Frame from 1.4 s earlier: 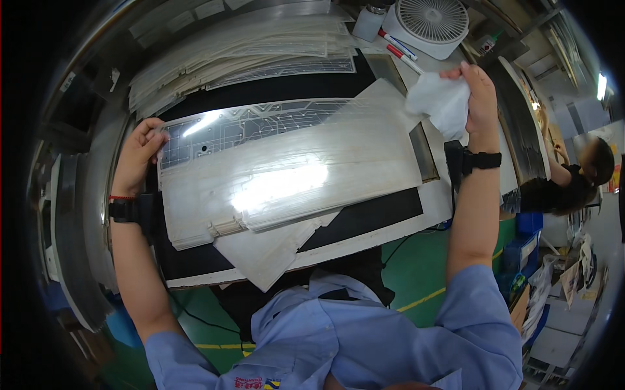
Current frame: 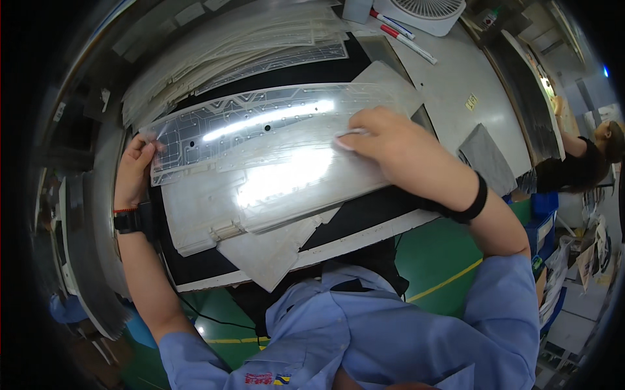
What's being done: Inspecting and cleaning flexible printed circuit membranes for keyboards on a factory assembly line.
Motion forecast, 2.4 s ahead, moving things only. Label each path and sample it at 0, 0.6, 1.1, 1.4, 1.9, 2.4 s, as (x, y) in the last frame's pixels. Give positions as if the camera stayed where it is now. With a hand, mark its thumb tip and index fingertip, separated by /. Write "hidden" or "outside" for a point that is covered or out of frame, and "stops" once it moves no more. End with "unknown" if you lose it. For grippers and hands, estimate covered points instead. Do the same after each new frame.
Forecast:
clear keyboard circuit membrane: (273, 124) (257, 123) (227, 33) (227, 33) hidden hidden
white cleaning cloth: (348, 136) (386, 129) (445, 96) stops
smartphone: hidden hidden hidden (448, 204) (313, 270) (344, 187)
left hand: (151, 145)/(155, 137) (152, 159)/(166, 146) (118, 134)/(126, 117) (109, 133)/(117, 121) (120, 301)/(136, 292) (309, 326)/(317, 327)
right hand: (373, 149)/(344, 139) (396, 140)/(385, 134) (451, 136)/(472, 98) (441, 206)/(450, 186) (335, 277)/(340, 272) (342, 200)/(347, 167)

